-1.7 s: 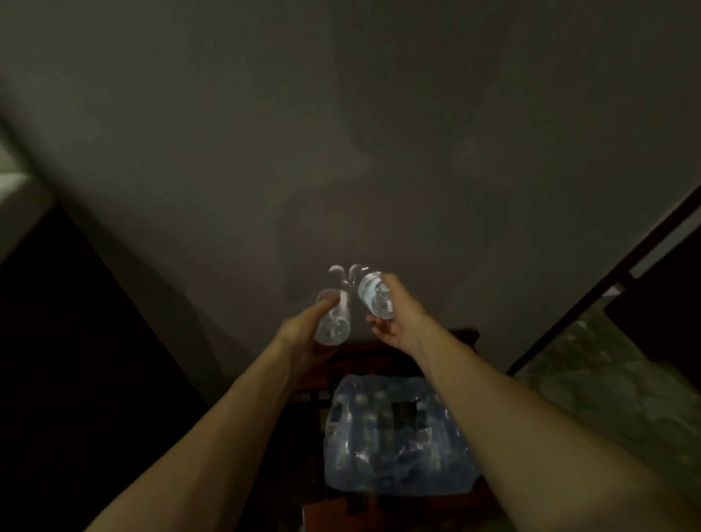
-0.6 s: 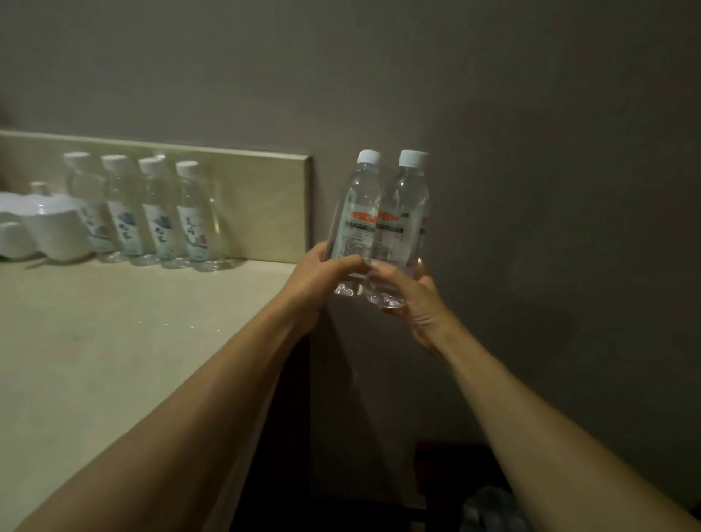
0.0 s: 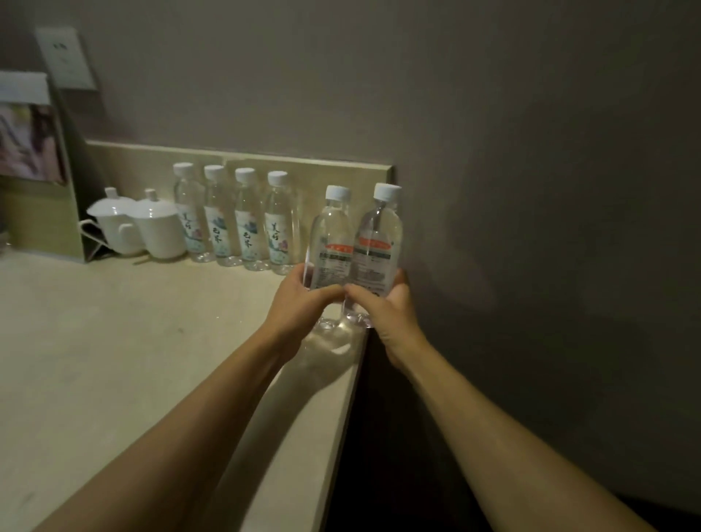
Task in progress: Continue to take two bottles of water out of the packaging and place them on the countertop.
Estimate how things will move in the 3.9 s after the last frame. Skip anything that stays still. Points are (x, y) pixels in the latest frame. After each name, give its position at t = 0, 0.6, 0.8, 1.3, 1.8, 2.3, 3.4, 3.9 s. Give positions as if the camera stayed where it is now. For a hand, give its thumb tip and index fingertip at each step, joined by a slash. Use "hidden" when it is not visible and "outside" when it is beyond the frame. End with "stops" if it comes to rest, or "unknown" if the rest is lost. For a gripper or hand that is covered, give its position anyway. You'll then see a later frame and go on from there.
clear water bottle with white cap: (330, 258) (288, 257) (289, 256) (282, 255) (284, 253) (286, 250) (306, 237) (306, 229)
clear water bottle with white cap: (375, 256) (330, 259) (330, 260) (327, 260) (328, 259) (331, 254) (345, 241) (346, 234)
left hand: (347, 296)/(335, 274) (300, 285)/(300, 258) (315, 276)/(304, 256) (308, 278)/(295, 241) (309, 281)/(299, 251) (297, 285)/(298, 266) (315, 266)/(297, 249) (314, 257)/(296, 245)
right hand: (344, 288)/(370, 269) (302, 289)/(333, 261) (307, 284)/(325, 266) (303, 289)/(334, 266) (303, 289)/(331, 274) (303, 291)/(340, 270) (327, 277)/(353, 264) (326, 268)/(355, 257)

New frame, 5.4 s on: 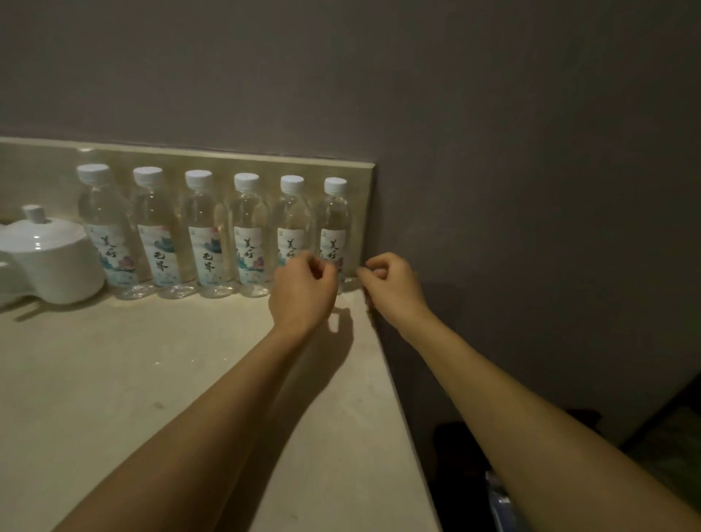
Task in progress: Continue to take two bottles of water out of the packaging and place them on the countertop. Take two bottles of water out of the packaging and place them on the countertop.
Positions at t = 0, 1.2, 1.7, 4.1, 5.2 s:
clear water bottle with white cap: hidden hidden hidden (578, 522) (618, 413)
clear water bottle with white cap: hidden hidden hidden (604, 497) (633, 409)
left hand: (331, 258)/(331, 273) (631, 434)/(634, 451) (576, 491)/(582, 503) (571, 508)/(578, 514) (616, 400)/(631, 410)
right hand: (360, 269)/(363, 266) (677, 455)/(677, 465) (598, 501)/(592, 508) (585, 478)/(591, 500) (639, 405)/(623, 419)

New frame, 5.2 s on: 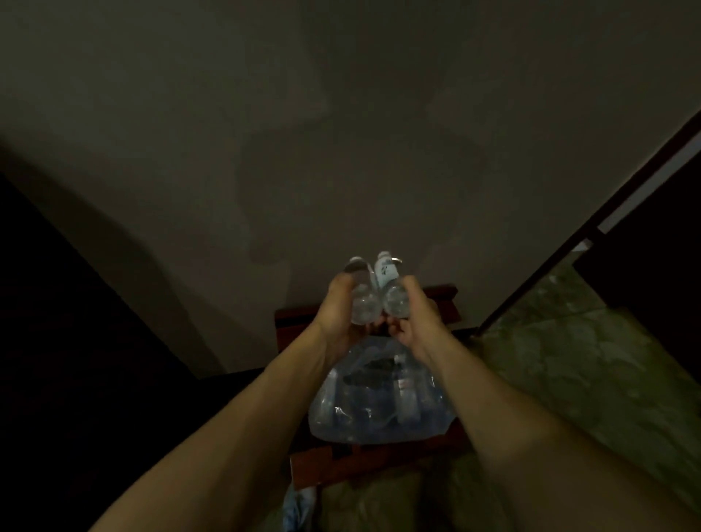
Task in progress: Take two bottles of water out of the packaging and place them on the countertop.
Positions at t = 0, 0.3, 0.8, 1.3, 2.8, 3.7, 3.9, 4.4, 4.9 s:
clear water bottle with white cap: (363, 292) (325, 256) (85, 123) outside hidden outside outside outside outside
clear water bottle with white cap: (391, 285) (371, 241) (130, 75) hidden hidden outside outside outside outside
left hand: (360, 277)/(384, 287) (309, 244)/(326, 242) (100, 139)/(69, 87) outside outside outside outside outside outside
right hand: (394, 280)/(381, 297) (364, 252)/(347, 246) (180, 157)/(182, 136) outside outside outside outside outside outside

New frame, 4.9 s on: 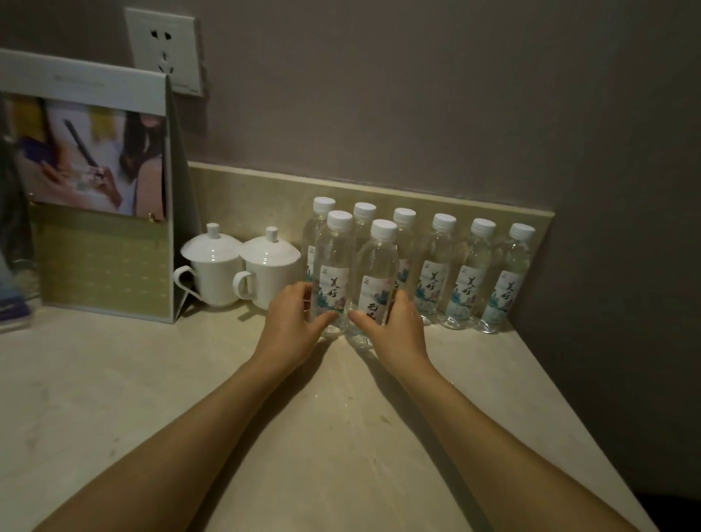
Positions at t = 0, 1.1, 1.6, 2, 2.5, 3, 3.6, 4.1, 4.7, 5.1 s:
clear water bottle with white cap: (333, 275) (333, 276) (336, 276) (334, 275) (334, 275) (334, 274) (363, 290) hidden hidden hidden
left hand: (333, 309)/(319, 286) (333, 307)/(319, 281) (336, 307)/(322, 282) (334, 308)/(324, 280) (334, 307)/(320, 283) (339, 306)/(324, 280) (439, 308)/(443, 330) outside outside outside
right hand: (350, 308)/(380, 289) (355, 301)/(395, 286) (355, 307)/(392, 287) (356, 308)/(388, 291) (355, 307)/(392, 289) (355, 307)/(392, 292) (490, 330)/(490, 331) outside outside outside

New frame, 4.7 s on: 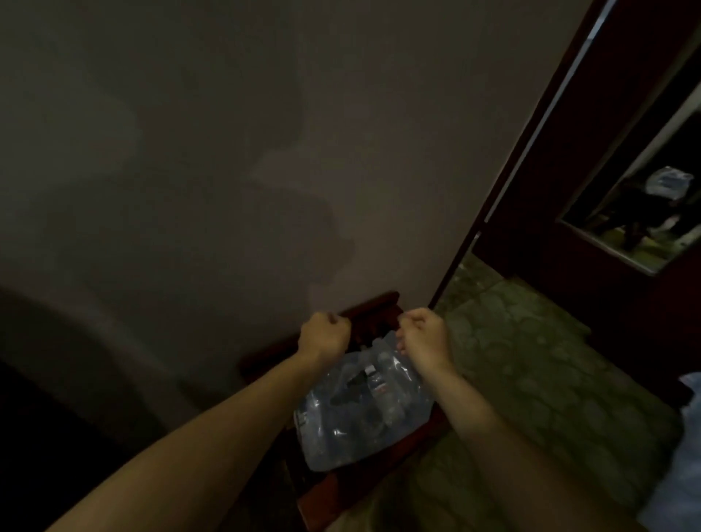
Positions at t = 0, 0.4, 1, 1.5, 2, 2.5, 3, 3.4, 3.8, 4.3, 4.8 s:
clear water bottle with white cap: hidden hidden hidden hidden hidden (355, 385) (351, 398) (358, 409) stops
left hand: (341, 322)/(347, 335) (345, 363)/(355, 365) (363, 391)/(364, 391) (360, 403)/(361, 401) (350, 404)/(356, 408) (350, 374)/(361, 397) (359, 382)/(359, 401) (364, 404)/(355, 410) (367, 404)/(358, 414) (369, 402)/(354, 412) (358, 401)/(353, 412)
right hand: (404, 318)/(397, 322) (376, 362)/(371, 366) (363, 393)/(367, 399) (367, 404)/(369, 416) (352, 408)/(362, 415) (358, 368)/(361, 383) (375, 387)/(372, 395) (368, 395)/(380, 393) (368, 396)/(377, 403) (370, 403)/(374, 410) (370, 379)/(370, 387)

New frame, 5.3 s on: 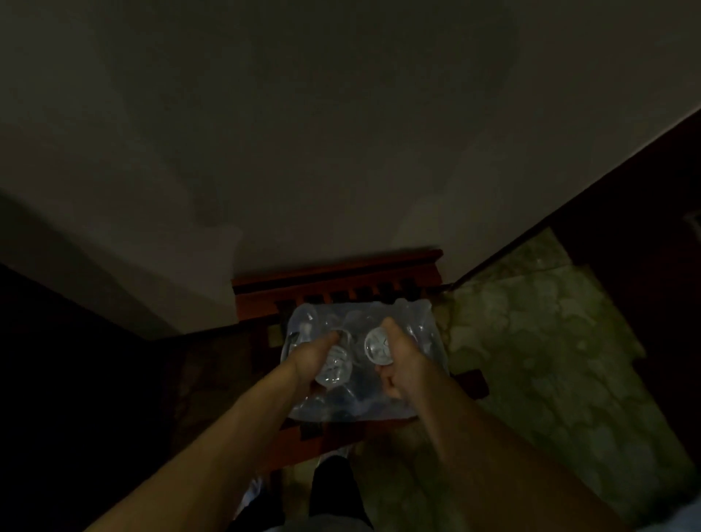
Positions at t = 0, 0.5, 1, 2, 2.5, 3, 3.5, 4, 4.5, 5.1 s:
clear water bottle with white cap: (334, 360) (311, 315) (61, 359) hidden hidden hidden hidden hidden hidden hidden
clear water bottle with white cap: (380, 344) (357, 296) (168, 365) hidden hidden hidden hidden hidden hidden hidden
left hand: (345, 331)/(347, 349) (338, 293)/(339, 305) (105, 458)/(117, 352) unknown
right hand: (385, 319)/(373, 348) (362, 284)/(352, 301) outside/(202, 369) unknown

